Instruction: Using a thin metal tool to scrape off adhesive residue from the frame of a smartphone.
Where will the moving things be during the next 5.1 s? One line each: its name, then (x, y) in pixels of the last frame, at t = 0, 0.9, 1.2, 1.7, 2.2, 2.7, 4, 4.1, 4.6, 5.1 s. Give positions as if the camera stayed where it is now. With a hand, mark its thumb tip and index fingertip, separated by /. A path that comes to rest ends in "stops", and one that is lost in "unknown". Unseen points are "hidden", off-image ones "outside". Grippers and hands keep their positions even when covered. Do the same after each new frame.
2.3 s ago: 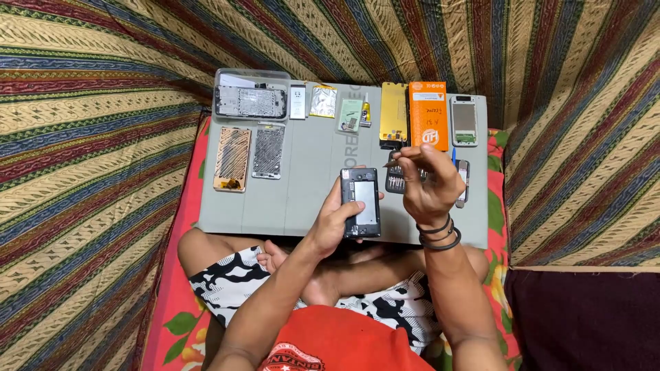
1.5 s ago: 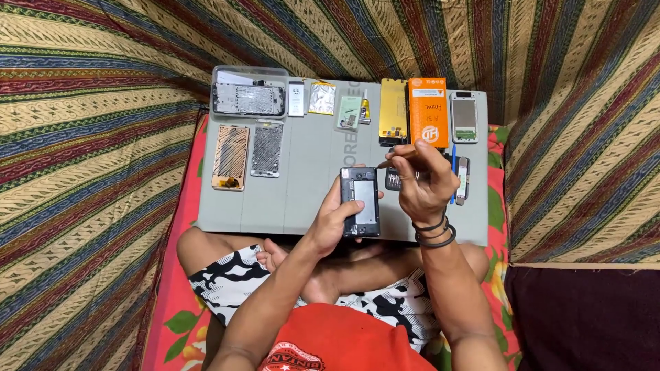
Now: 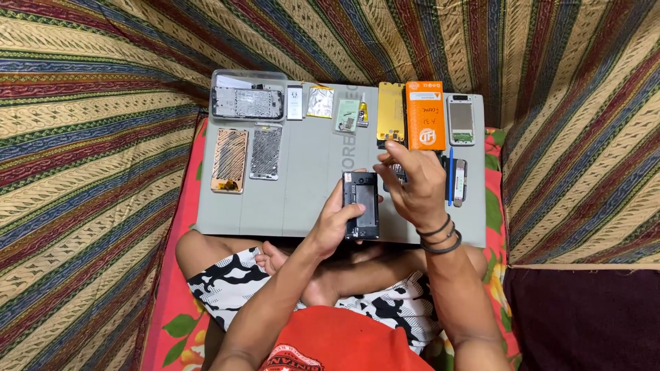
thin copper-colored metal screwdriver: (394, 160) (398, 161) (397, 160) (399, 162) (400, 166) (395, 163) (382, 167) stops
left hand: (362, 205)/(364, 178) (365, 205)/(366, 174) (364, 205)/(365, 172) (364, 208)/(367, 177) (365, 204)/(371, 173) (368, 207)/(372, 185) (369, 210)/(373, 188) (369, 209)/(372, 187) (370, 212)/(372, 189) (374, 213)/(376, 193)
right hand: (377, 164)/(387, 138) (385, 160)/(412, 137) (384, 164)/(405, 144) (389, 166)/(408, 141) (388, 169)/(409, 154) (385, 168)/(425, 148) (371, 169)/(397, 151) (370, 168)/(396, 150) (363, 171)/(387, 155) (363, 171)/(381, 152)

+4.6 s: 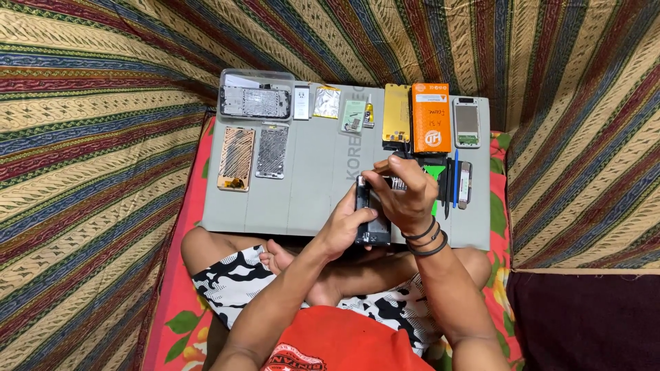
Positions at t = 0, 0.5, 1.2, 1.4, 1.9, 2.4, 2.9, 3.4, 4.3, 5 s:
black smartphone with back cover removed: (373, 210) (375, 212) (374, 213) (376, 212) (373, 209) (372, 208) (358, 181) (357, 170) stops
thin copper-colored metal screwdriver: (384, 170) (383, 169) (378, 164) (381, 166) (379, 164) (378, 168) (408, 181) (393, 185) (372, 190) (375, 190)
left hand: (374, 212)/(376, 189) (378, 213)/(380, 193) (375, 213)/(379, 194) (377, 213)/(380, 194) (374, 210)/(377, 191) (373, 206)/(377, 186) (359, 180)/(358, 162) (360, 169)/(357, 153) stops
right hand: (368, 170)/(392, 155) (367, 171)/(386, 152) (365, 172)/(381, 145) (366, 170)/(386, 152) (370, 168)/(386, 149) (367, 171)/(380, 155) (399, 183)/(437, 155) (376, 193)/(412, 168) (365, 194)/(380, 174) (360, 195)/(382, 178)

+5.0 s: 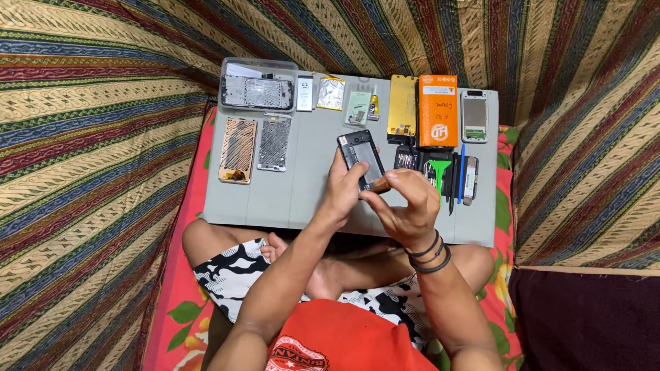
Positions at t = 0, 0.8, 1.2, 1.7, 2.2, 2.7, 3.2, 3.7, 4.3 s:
black smartphone with back cover removed: (362, 164) (360, 164) (361, 163) (352, 163) (348, 160) (341, 160) (337, 159) stops
thin copper-colored metal screwdriver: (379, 184) (378, 183) (375, 179) (367, 183) (366, 181) (362, 184) (363, 183) (412, 165) (398, 165)
left hand: (364, 162)/(362, 149) (361, 160)/(360, 149) (363, 161)/(359, 153) (356, 162)/(350, 147) (346, 159)/(339, 124) (343, 158)/(351, 131) (342, 158)/(345, 135) (335, 144)/(337, 142) (334, 156)/(340, 131)
right hand: (364, 189)/(387, 173) (366, 186)/(387, 172) (368, 188)/(382, 165) (360, 192)/(373, 173) (363, 185)/(379, 161) (358, 189)/(371, 169) (357, 190)/(368, 170) (403, 168)/(450, 148) (389, 166)/(424, 147)

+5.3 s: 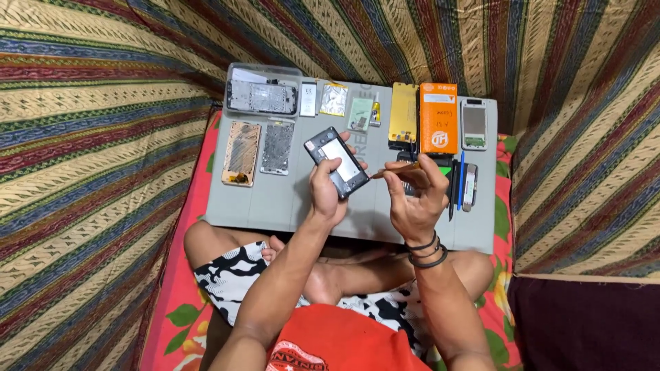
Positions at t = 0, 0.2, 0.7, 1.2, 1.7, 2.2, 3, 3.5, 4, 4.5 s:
black smartphone with back cover removed: (336, 162) (338, 161) (342, 165) (344, 165) (344, 166) (346, 166) (341, 165) (332, 165) (321, 184) (321, 184)
thin copper-colored metal screwdriver: (398, 170) (391, 172) (395, 172) (397, 172) (393, 175) (394, 176) (389, 180) (423, 177) (419, 189) (401, 192)
left hand: (337, 160)/(344, 135) (340, 160)/(346, 135) (344, 163)/(351, 139) (346, 163)/(352, 139) (346, 163)/(353, 140) (346, 163)/(354, 141) (344, 161)/(351, 139) (328, 154)/(343, 140) (324, 175)/(327, 174) (323, 175)/(327, 175)
right hand: (388, 173)/(420, 154) (381, 174)/(409, 154) (385, 175)/(411, 155) (388, 175)/(411, 156) (381, 178)/(402, 163) (378, 178)/(405, 165) (377, 182)/(400, 171) (428, 164)/(456, 142) (426, 191)/(424, 191) (402, 197)/(402, 190)

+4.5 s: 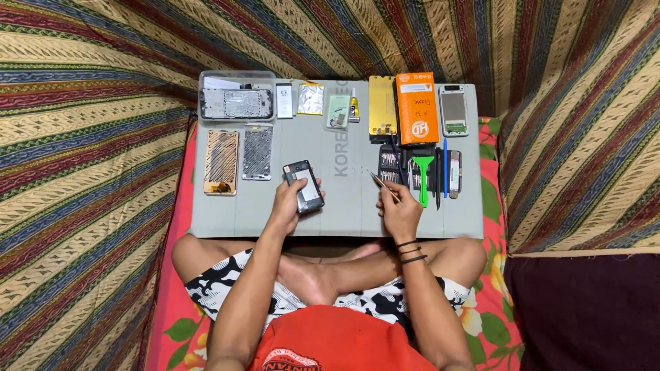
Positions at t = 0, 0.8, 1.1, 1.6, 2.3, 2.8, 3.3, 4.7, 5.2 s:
black smartphone with back cover removed: (303, 187) (305, 188) (305, 187) (313, 192) (330, 187) stops
thin copper-colored metal screwdriver: (385, 187) (383, 187) (386, 186) (382, 182) (400, 181) (381, 184) (377, 185) (379, 184) (378, 179)
left hand: (304, 178)/(309, 177) (308, 180)/(311, 177) (310, 178)/(312, 177) (325, 186)/(324, 188) (338, 184)/(340, 176) (340, 185)/(340, 187) stops
right hand: (386, 191)/(385, 184) (384, 190)/(382, 184) (388, 189)/(387, 184) (384, 184)/(383, 179) (399, 186)/(403, 177) (382, 185)/(377, 180) (378, 186)/(371, 185) (380, 185)/(379, 177) (372, 181)/(381, 178)

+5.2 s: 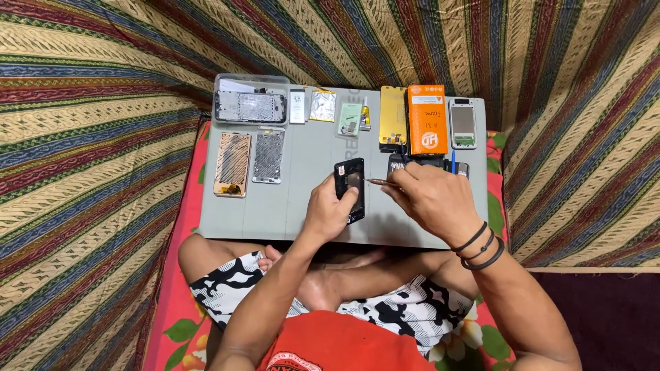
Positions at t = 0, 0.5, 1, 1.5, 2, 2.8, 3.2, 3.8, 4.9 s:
black smartphone with back cover removed: (350, 192) (352, 190) (353, 190) (352, 188) (349, 189) (343, 185) (322, 183) (321, 185) (330, 174)
thin copper-colored metal screwdriver: (394, 184) (394, 183) (395, 185) (390, 185) (386, 185) (384, 188) (385, 195) (381, 193) (373, 189)
left hand: (356, 192)/(353, 193) (359, 190)/(354, 193) (359, 190)/(355, 193) (356, 191)/(354, 191) (353, 190)/(351, 190) (346, 188)/(342, 189) (326, 179)/(325, 177) (327, 179)/(327, 177) (336, 172)/(330, 181)
right hand: (388, 186)/(396, 183) (390, 180)/(404, 190) (386, 191)/(391, 178) (389, 190)/(393, 181) (383, 187)/(390, 188) (379, 187)/(385, 188) (383, 199)/(383, 192) (381, 196)/(380, 189) (368, 189)/(364, 188)

